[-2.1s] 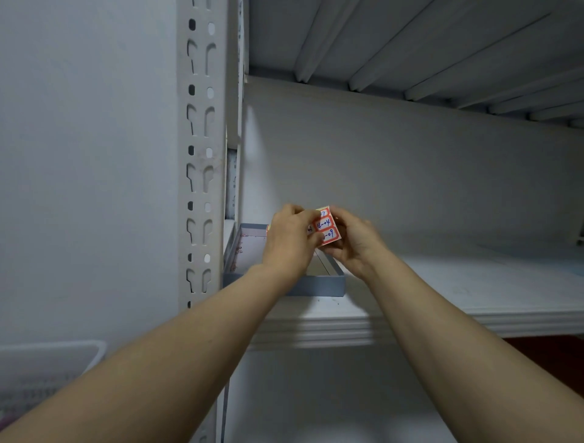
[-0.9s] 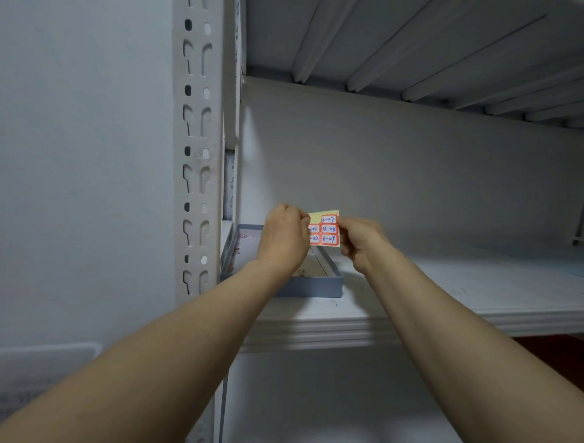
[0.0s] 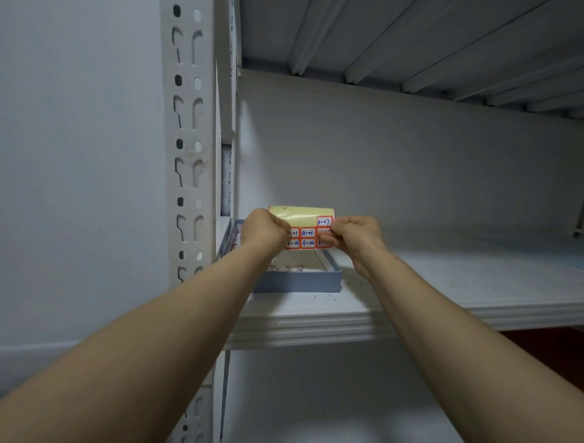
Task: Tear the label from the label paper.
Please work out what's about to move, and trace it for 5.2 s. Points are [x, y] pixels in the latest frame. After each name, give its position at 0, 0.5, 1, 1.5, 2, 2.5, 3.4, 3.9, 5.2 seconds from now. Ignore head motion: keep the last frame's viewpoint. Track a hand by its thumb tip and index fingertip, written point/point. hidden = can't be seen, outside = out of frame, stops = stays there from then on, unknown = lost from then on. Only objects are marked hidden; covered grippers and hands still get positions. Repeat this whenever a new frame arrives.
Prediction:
yellow label sheet: [300, 227] [292, 226] [292, 228] [291, 223] [289, 222] [289, 222] [288, 226] [295, 237] [379, 262]
small red-bordered label: [325, 221] [314, 223] [310, 224] [313, 223] [312, 226] [313, 223] [314, 227] [317, 225] [345, 216]
left hand: [289, 225]/[285, 224] [314, 220]/[315, 209] [309, 225]/[313, 215] [312, 221]/[316, 214] [310, 224]/[310, 217] [312, 219]/[310, 210] [314, 225]/[312, 219] [320, 218]/[321, 209] [331, 205]/[345, 213]
right hand: [334, 226]/[328, 228] [317, 217]/[318, 219] [314, 220]/[313, 222] [322, 225]/[321, 226] [318, 226]/[316, 225] [318, 222]/[316, 222] [317, 231]/[316, 230] [320, 220]/[318, 226] [413, 264]/[413, 267]

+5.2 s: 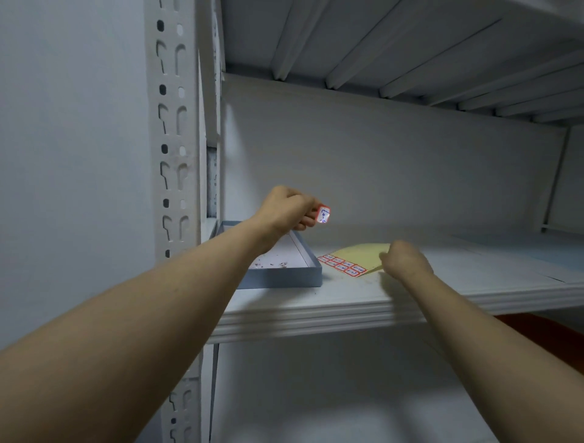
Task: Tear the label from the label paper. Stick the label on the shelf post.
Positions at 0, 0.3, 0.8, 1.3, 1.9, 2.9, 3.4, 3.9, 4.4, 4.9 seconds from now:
small red-bordered label: [323, 215] [329, 228] [316, 229] [278, 241] [243, 263] [185, 300] stops
left hand: [310, 205]/[323, 212] [310, 212]/[327, 223] [293, 206]/[307, 210] [281, 239]/[270, 256] [206, 249]/[212, 260] [156, 277]/[178, 267] [157, 281]/[178, 267] [185, 293]/[182, 266] [186, 292]/[182, 264] [155, 288]/[182, 263]
right hand: [389, 259]/[390, 262] [343, 216]/[338, 221] [317, 224]/[317, 211] [283, 232]/[285, 217] [253, 252]/[252, 259] [196, 303]/[196, 294] [194, 301]/[194, 293] [188, 299]/[193, 292] [189, 302]/[198, 295] [190, 302]/[193, 297]

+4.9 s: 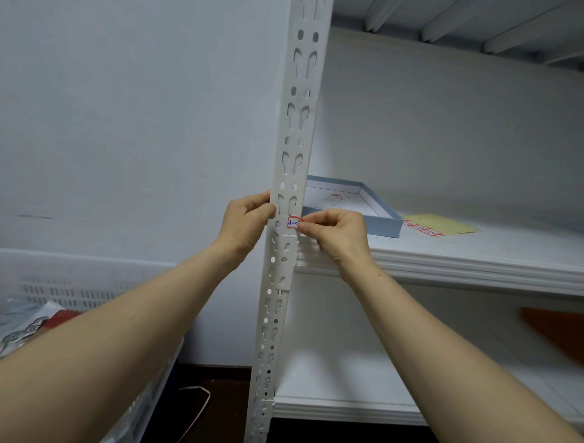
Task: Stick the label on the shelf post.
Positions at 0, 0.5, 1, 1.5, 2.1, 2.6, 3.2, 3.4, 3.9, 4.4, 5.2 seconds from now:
left hand: [269, 212]/[293, 193] [278, 220]/[292, 197] [296, 219]/[287, 197] [293, 220]/[281, 196] [305, 214]/[274, 190] [294, 209]/[290, 195] [299, 224]/[288, 199] [294, 218]/[289, 200] [262, 197]/[283, 201] [262, 196]/[284, 200] [302, 214]/[280, 196]
right hand: [295, 227]/[300, 222] [294, 225]/[300, 224] [296, 222]/[301, 220] [314, 216]/[314, 213] [318, 223]/[315, 218] [315, 224]/[308, 217] [315, 236]/[300, 220] [315, 229]/[300, 218] [288, 215]/[289, 207] [284, 227]/[289, 210] [320, 240]/[301, 213]

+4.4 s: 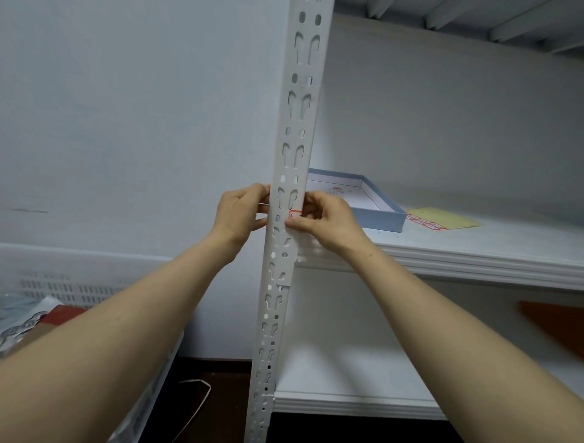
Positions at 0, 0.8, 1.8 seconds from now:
left hand: [262, 189]/[284, 193] [303, 208]/[281, 189] [297, 214]/[279, 190]
right hand: [284, 221]/[289, 204] [322, 234]/[301, 207] [323, 236]/[298, 209]

